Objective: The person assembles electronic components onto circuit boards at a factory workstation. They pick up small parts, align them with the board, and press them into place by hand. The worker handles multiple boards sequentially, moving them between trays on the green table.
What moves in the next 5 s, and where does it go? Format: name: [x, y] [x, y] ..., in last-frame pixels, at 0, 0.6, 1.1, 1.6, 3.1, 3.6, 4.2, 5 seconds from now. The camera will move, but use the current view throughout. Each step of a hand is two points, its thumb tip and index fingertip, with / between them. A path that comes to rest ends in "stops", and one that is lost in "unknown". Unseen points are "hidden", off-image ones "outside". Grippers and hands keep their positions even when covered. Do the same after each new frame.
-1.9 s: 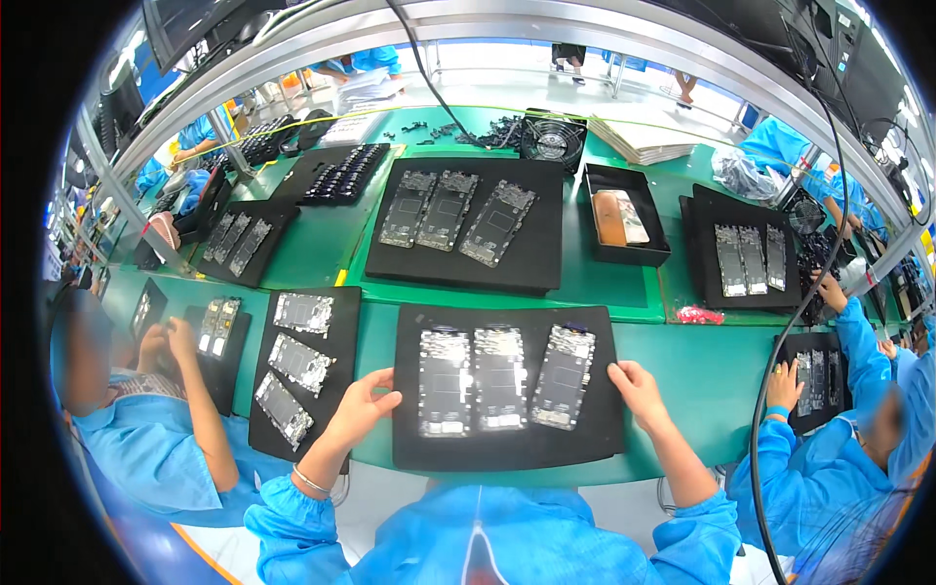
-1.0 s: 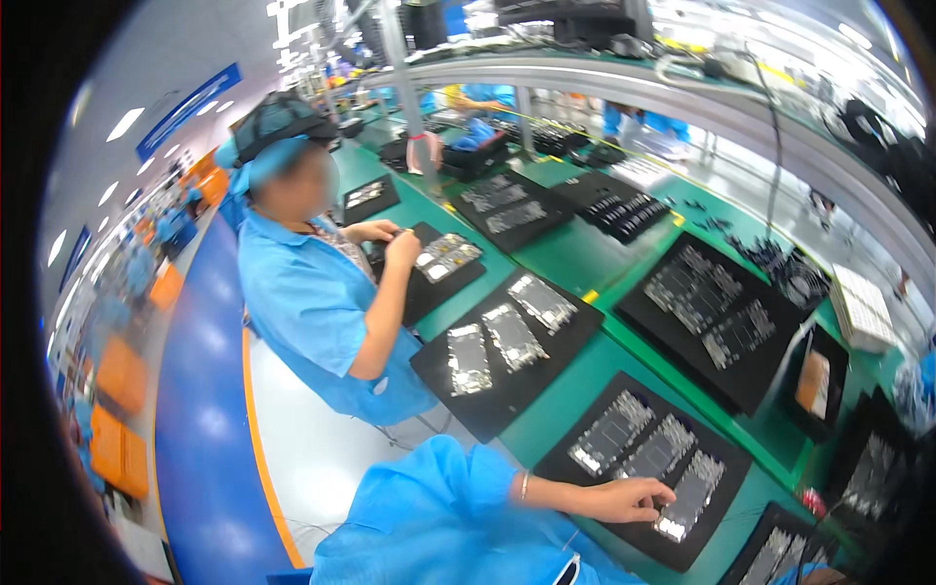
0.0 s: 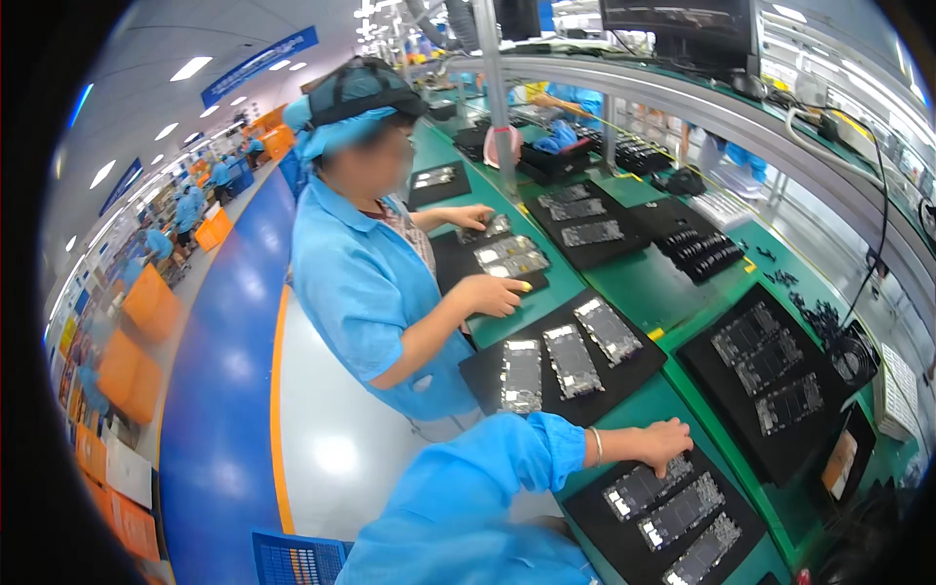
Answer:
phone circuit board: [682, 510] [682, 510] [682, 510] [682, 510] [682, 510] [680, 514] [681, 522] [677, 536]
left hand: [653, 477]/[685, 449] [653, 477]/[683, 454] [640, 492]/[676, 471] [632, 499]/[674, 481] [656, 506]/[691, 491] [697, 502]/[726, 463] [689, 518]/[715, 497] [677, 532]/[706, 515]
right hand: [832, 539]/[830, 540] [694, 486]/[699, 474] [672, 498]/[681, 492] [668, 504]/[678, 501] [694, 500]/[698, 502] [731, 523]/[734, 515] [713, 524]/[718, 513] [692, 534]/[703, 533]

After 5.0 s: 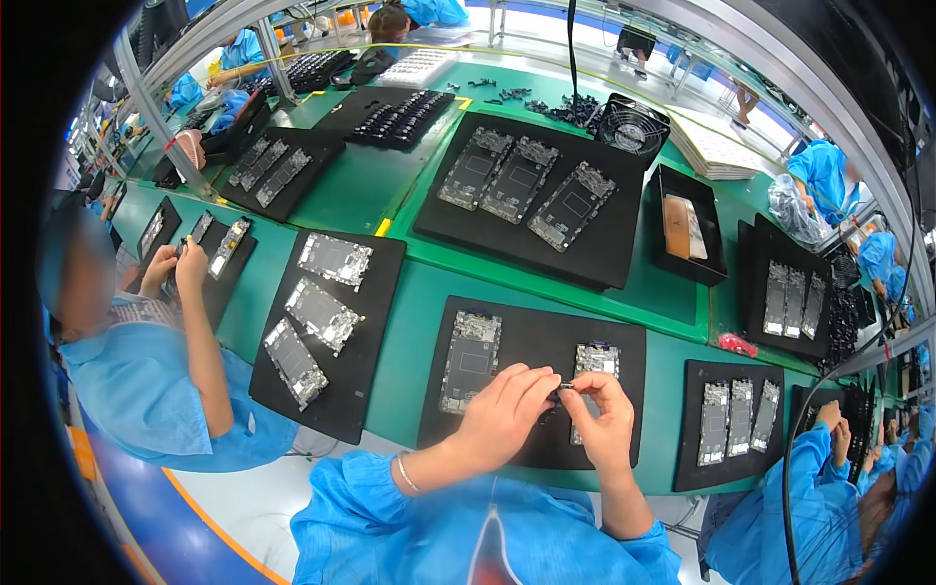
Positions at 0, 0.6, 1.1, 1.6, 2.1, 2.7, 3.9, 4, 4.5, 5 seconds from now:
phone circuit board: [553, 401] [562, 393] [531, 363] [531, 363] [531, 363] [531, 363] [524, 385] [524, 388] [519, 390] [524, 376]
phone circuit board: [594, 383] [594, 383] [597, 396] [596, 396] [601, 408] [596, 418] [588, 390] stops
left hand: [545, 403]/[554, 377] [548, 411]/[561, 387] [595, 384]/[597, 342] [591, 395]/[605, 360] [586, 412]/[604, 388] [582, 421]/[604, 398] [525, 372]/[541, 330] [520, 375]/[538, 334] [517, 375]/[532, 336] [485, 353]/[489, 300]
right hand: [563, 395]/[574, 386] [572, 397]/[580, 389] [634, 379]/[634, 369] [632, 379]/[629, 369] [617, 402]/[626, 395] [610, 414]/[616, 406] [580, 353]/[577, 354] [564, 353]/[560, 352] [555, 359]/[551, 357] [585, 344]/[581, 345]

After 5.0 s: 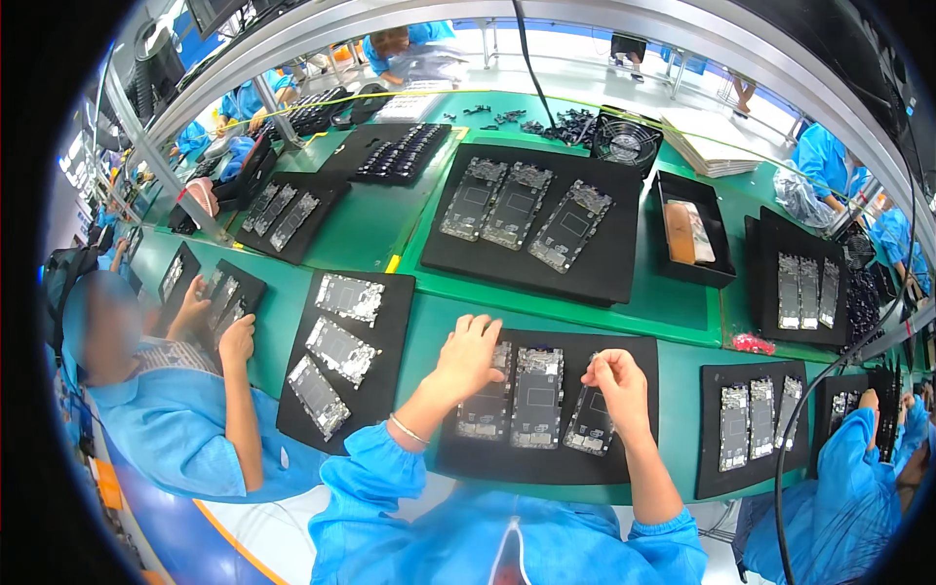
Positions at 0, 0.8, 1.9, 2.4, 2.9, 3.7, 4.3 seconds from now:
black foam tray: [547, 409] [547, 409] [554, 406] [618, 439] [739, 431] stops
black foam tray: [230, 307] [230, 307] [230, 307] [230, 307] [230, 307] [377, 378] [529, 396]
black foam tray: [345, 361] [345, 361] [345, 361] [345, 361] [345, 361] [392, 397] hidden
phone circuit board: [486, 390] [472, 413] [717, 428] stops
left hand: [499, 376]/[499, 324] [474, 395]/[478, 357] [445, 423]/[432, 384] [503, 444]/[507, 422] [673, 471]/[678, 431] [336, 408]/[343, 415] [572, 481]/[585, 484]
right hand: [595, 360]/[592, 361] [505, 372]/[505, 371] [691, 386]/[695, 375] [705, 418]/[707, 414] [807, 399]/[816, 390] [464, 418]/[469, 390] [623, 361]/[630, 335]

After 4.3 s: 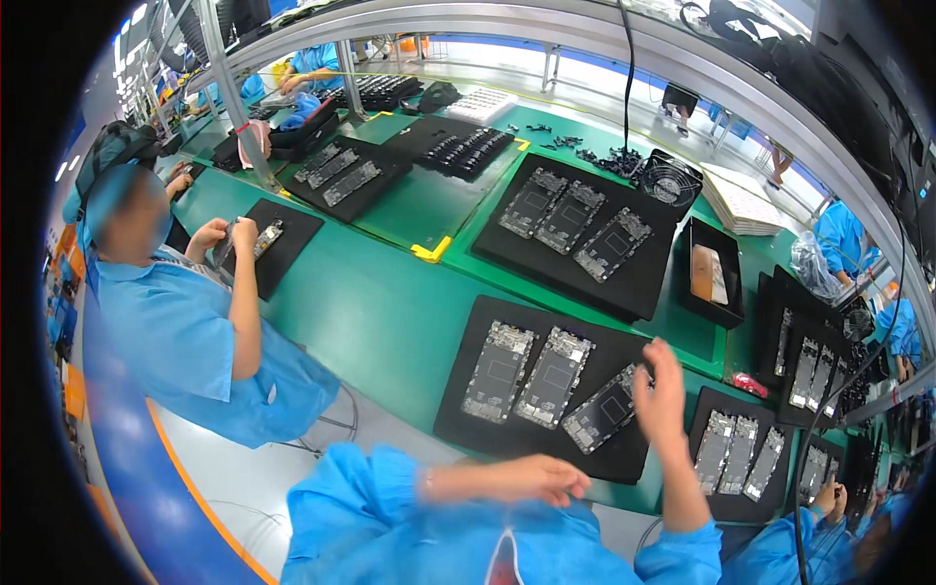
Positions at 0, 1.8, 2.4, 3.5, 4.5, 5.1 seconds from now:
phone circuit board: [499, 371] [517, 382] [494, 359] stops
phone circuit board: [554, 377] [554, 377] [557, 389] [559, 400] [547, 369] [547, 369]
phone circuit board: [607, 408] [607, 408] [607, 408] [607, 408] [648, 381] [609, 410]
left hand: [575, 476]/[583, 484] [509, 385]/[519, 356] [564, 375]/[574, 339] [548, 405]/[563, 372] [644, 386]/[646, 372] [599, 409]/[613, 376]
right hand: [640, 374]/[650, 351] [531, 376]/[540, 367] [600, 365]/[599, 357] [579, 392]/[587, 387] [655, 384]/[654, 376] [626, 401]/[635, 392]

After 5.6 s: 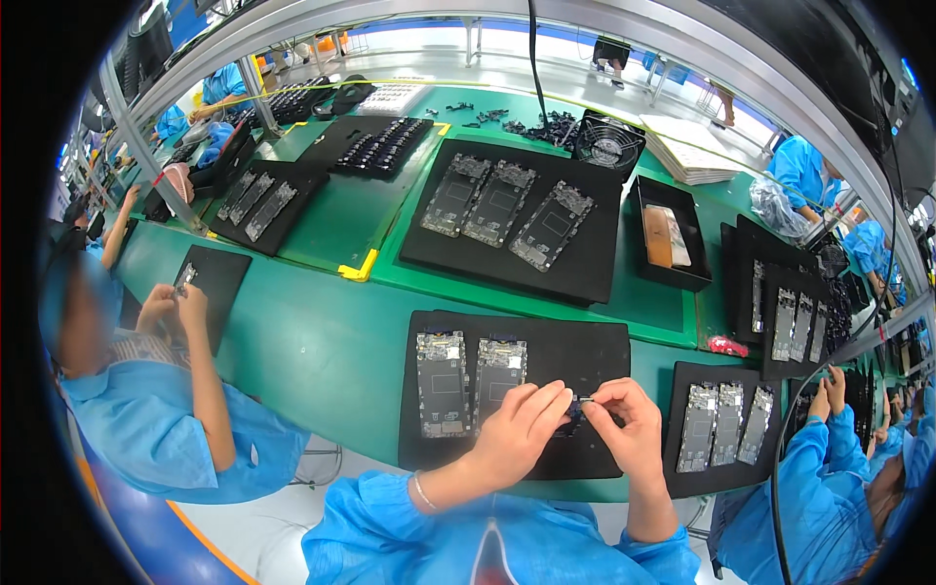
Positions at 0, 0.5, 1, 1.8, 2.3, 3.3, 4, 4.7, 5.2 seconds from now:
phone circuit board: [499, 380] [499, 380] [499, 380] [499, 380] [499, 380] [499, 380] [491, 420] [486, 420] [522, 402]
phone circuit board: [570, 414] [561, 423] [558, 419] [568, 419] [573, 422] [591, 361] [584, 399] stops
left hand: [560, 421]/[568, 394] [551, 424]/[552, 398] [551, 416]/[552, 382] [557, 415]/[554, 382] [558, 418]/[557, 384] [590, 355]/[587, 328] [491, 406]/[492, 369] [488, 410]/[485, 374] [540, 375]/[543, 342]
right hand: [586, 407]/[596, 400] [583, 410]/[579, 397] [580, 399]/[577, 392] [586, 399]/[580, 389] [587, 405]/[584, 396] [629, 373]/[619, 355] [528, 386]/[526, 380] [510, 387]/[510, 379] [585, 347]/[582, 343]

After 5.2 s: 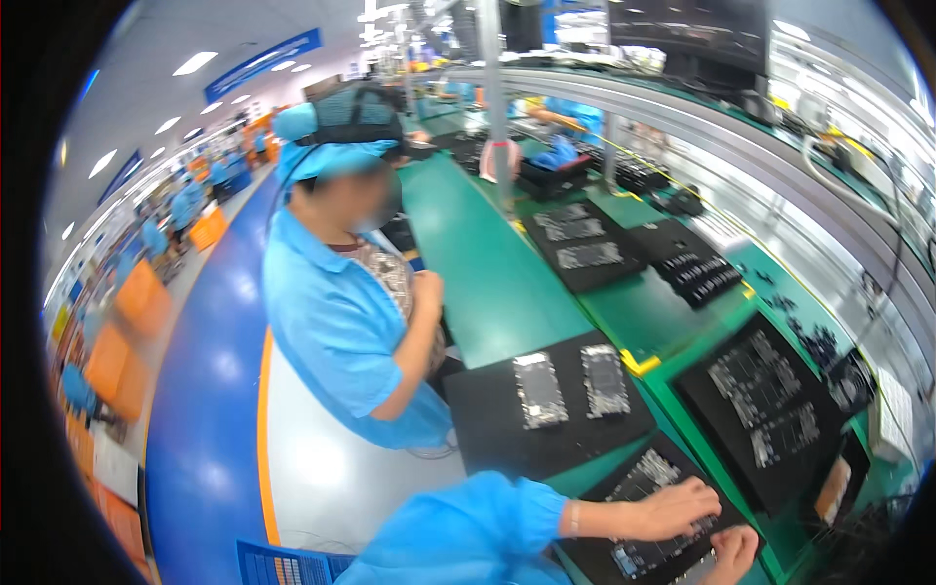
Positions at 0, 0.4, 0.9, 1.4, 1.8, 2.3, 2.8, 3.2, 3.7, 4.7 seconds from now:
black foam tray: [658, 519] [658, 519] [658, 519] [658, 519] [658, 519] [658, 519] [658, 519] [658, 519] [658, 519] outside
phone circuit board: [641, 484] [627, 499] [630, 502] [624, 520] [613, 529] [609, 522] [612, 528] [612, 527] [634, 500] [664, 557]
left hand: [687, 534]/[711, 513] [669, 504]/[695, 464] [640, 487]/[672, 455] [631, 502]/[660, 477] [619, 512]/[645, 492] [597, 506]/[618, 491] [597, 512]/[620, 499] [604, 512]/[630, 500] [651, 484]/[678, 460] [628, 548]/[643, 523]
right hand: [733, 535]/[733, 531] [721, 544]/[720, 541] [688, 544]/[685, 539] [683, 547]/[680, 543] [668, 543]/[664, 543] [636, 516]/[639, 511] [627, 519]/[631, 510] [633, 513]/[639, 509] [726, 549]/[725, 543] outside

